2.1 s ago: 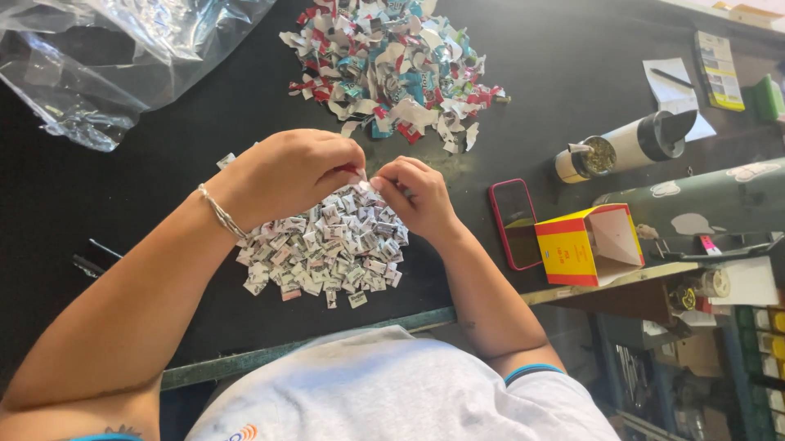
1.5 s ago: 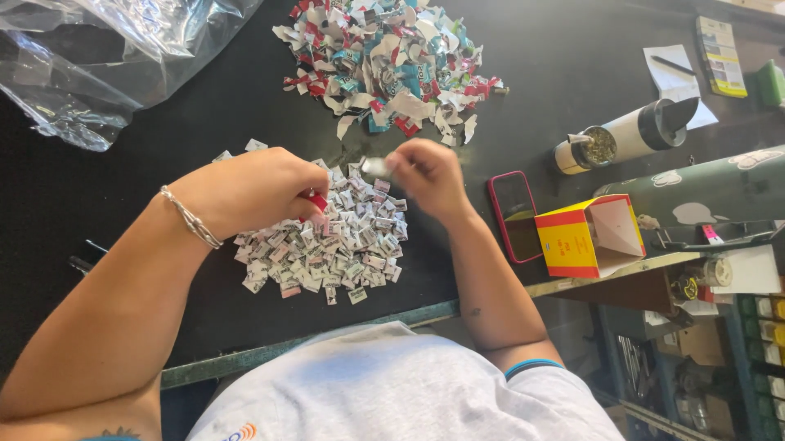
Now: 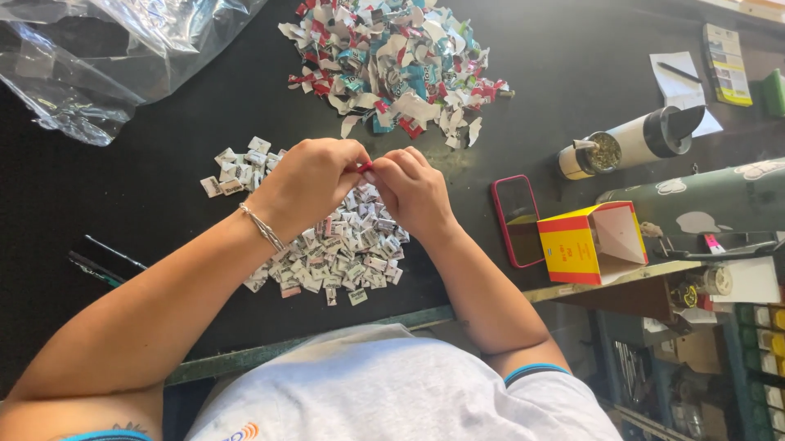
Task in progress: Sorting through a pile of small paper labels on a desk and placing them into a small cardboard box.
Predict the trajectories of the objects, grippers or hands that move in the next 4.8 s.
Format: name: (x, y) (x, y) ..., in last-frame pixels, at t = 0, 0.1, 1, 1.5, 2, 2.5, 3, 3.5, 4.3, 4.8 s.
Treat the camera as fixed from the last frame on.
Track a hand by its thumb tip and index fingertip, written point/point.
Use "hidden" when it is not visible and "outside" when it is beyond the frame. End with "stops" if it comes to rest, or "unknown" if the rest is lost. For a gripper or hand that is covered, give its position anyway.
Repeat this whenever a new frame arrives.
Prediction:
red and white gum wrapper: (364, 168) (366, 168) (367, 167) (364, 161) (376, 175) (386, 191) (382, 168) (364, 163) (351, 106) hidden
pile of small white paper labels: (331, 243) (331, 243) (331, 243) (331, 243) (331, 243) (331, 243) (331, 243) (331, 243) (317, 233) (324, 228)
left hand: (357, 176)/(362, 169) (358, 173)/(362, 170) (370, 172)/(366, 168) (367, 158)/(367, 156) (377, 179)/(376, 174) (384, 182)/(381, 185) (372, 159)/(380, 161) (351, 149)/(367, 152) (359, 123)/(363, 96) (302, 181)/(302, 152)
right hand: (374, 172)/(373, 171) (373, 172)/(373, 174) (461, 119)/(473, 94) (471, 114)/(464, 104) (388, 172)/(374, 173) (396, 171)/(387, 188) (387, 165)/(378, 144) (385, 164)/(384, 165) (347, 204)/(321, 175) (369, 176)/(345, 156)

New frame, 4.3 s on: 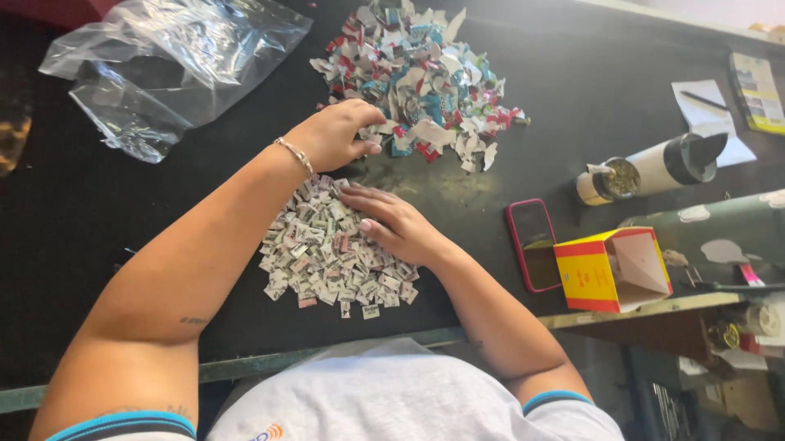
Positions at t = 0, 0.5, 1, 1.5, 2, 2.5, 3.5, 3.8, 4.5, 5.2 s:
black and green gum pack: (143, 270) (143, 270) (143, 270) (143, 270) (175, 293) (230, 237) (372, 168) (377, 169) (382, 167) (379, 192)
pile of small white paper labels: (334, 249) (341, 246) (338, 260) (329, 267) (335, 264) stops
left hand: (377, 149)/(382, 124) (321, 200)/(324, 175) (299, 257)/(292, 202) (192, 291)/(149, 239) (204, 312)/(166, 252) (226, 250)/(227, 230) (359, 177)/(367, 149) (359, 170)/(365, 148) (361, 170)/(369, 136) (377, 194)/(391, 165)
right hand: (361, 221)/(339, 195) (383, 197)/(362, 178) (351, 201)/(323, 178) (327, 226)/(303, 202) (358, 152)/(352, 121) (333, 250)/(323, 199) (376, 191)/(385, 159) (381, 187)/(388, 159) (382, 188)/(391, 161) (385, 198)/(382, 196)

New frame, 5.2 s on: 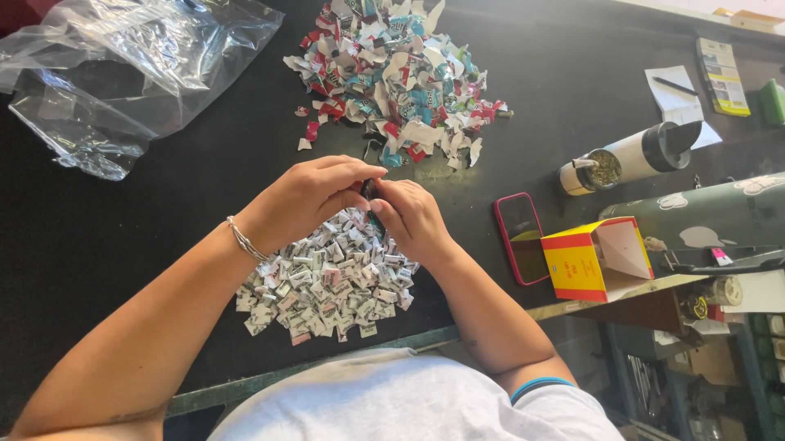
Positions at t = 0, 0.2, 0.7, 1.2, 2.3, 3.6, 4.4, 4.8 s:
black and green gum pack: (372, 202) (373, 206) (369, 194) (377, 214) (347, 188) (359, 190) (358, 185) (358, 175)
left hand: (368, 202)/(382, 171) (369, 204)/(384, 172) (366, 194)/(365, 180) (361, 177)/(360, 192) (345, 168)/(346, 172) (365, 180)/(353, 196) (356, 166)/(359, 197) (376, 198)/(368, 172)
right hand: (374, 204)/(371, 201) (379, 202)/(371, 198) (378, 204)/(349, 192) (390, 194)/(355, 219) (371, 212)/(373, 218) (382, 202)/(389, 215) (440, 139)/(433, 136) (473, 120)/(462, 127)

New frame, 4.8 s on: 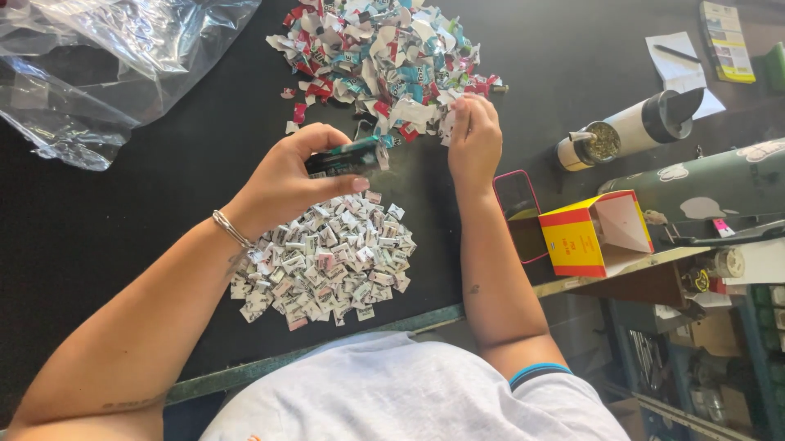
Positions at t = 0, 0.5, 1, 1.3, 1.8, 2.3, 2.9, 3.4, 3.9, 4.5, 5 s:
black and green gum pack: (346, 158) (357, 167) (363, 172) (362, 177) (357, 182) (353, 173) (331, 177) (339, 210) (352, 199) (306, 234) (312, 191)
left hand: (365, 181)/(357, 155) (370, 188)/(367, 142) (352, 160)/(371, 162) (354, 160)/(377, 174) (345, 165)/(367, 172) (347, 168)/(357, 164) (334, 144)/(339, 164) (352, 182)/(350, 204) (353, 171)/(339, 185) (325, 213)/(312, 220) (312, 205)/(313, 183)
right hand: (465, 97)/(455, 106) (403, 159)/(377, 163) (392, 165)/(382, 180) (395, 161)/(394, 175) (462, 105)/(458, 126) (372, 174)/(370, 152) (339, 218)/(340, 207) (351, 204)/(350, 203) (375, 168)/(367, 181) (340, 243)/(342, 245) (457, 103)/(465, 99)

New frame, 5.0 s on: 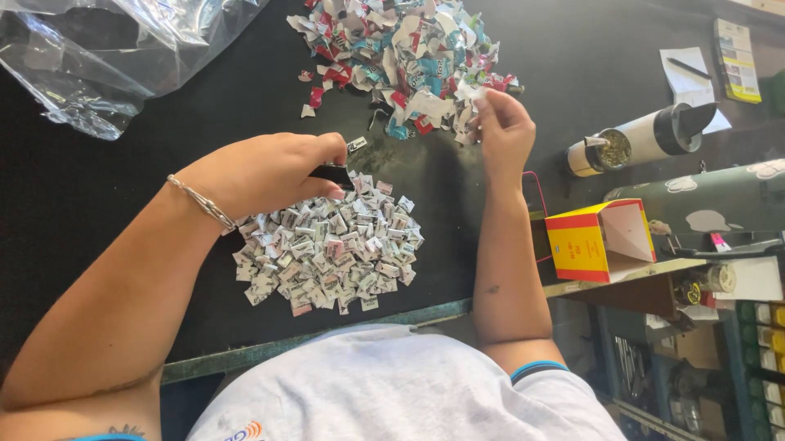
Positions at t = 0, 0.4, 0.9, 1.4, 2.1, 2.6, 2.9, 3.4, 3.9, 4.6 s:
black and green gum pack: (331, 176) (331, 157) (323, 134) (357, 162) (374, 172) (369, 171) (362, 173) (368, 185) (351, 192) (307, 234)
left hand: (331, 191)/(332, 168) (318, 173)/(328, 141) (312, 146)/(315, 115) (349, 175)/(347, 156) (362, 173)/(376, 153) (360, 184)/(375, 149) (354, 190)/(384, 141) (365, 192)/(393, 179) (355, 211)/(360, 199) (327, 236)/(337, 225)
right hand: (478, 99)/(485, 96) (483, 110)/(508, 89) (345, 194)/(319, 168) (362, 177)/(371, 157) (381, 163)/(389, 183) (389, 154)/(393, 174) (388, 153)/(395, 172) (378, 175)/(386, 189) (376, 178)/(383, 191) (362, 248)/(390, 249)

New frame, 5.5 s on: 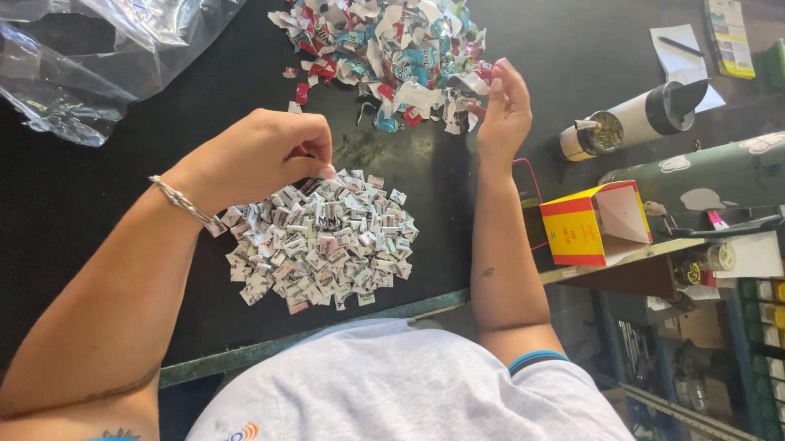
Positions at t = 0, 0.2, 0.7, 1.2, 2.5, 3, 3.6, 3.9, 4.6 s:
black and green gum pack: (312, 185) (330, 168) (360, 175) (372, 163) (333, 198) (339, 174) (339, 178) (406, 109) hidden
left hand: (327, 169)/(317, 168) (341, 144)/(328, 143) (367, 150)/(371, 154) (359, 152)/(354, 160) (316, 193)/(323, 182) (315, 169)/(333, 157) (329, 173)/(334, 171) (340, 149)/(337, 116) (309, 120)/(319, 85)
right hand: (499, 80)/(500, 62) (479, 84)/(477, 70) (375, 163)/(355, 169) (389, 160)/(366, 162) (354, 201)/(348, 195) (339, 189)/(342, 177) (345, 193)/(347, 150) (416, 120)/(423, 107) (502, 150)/(518, 125)

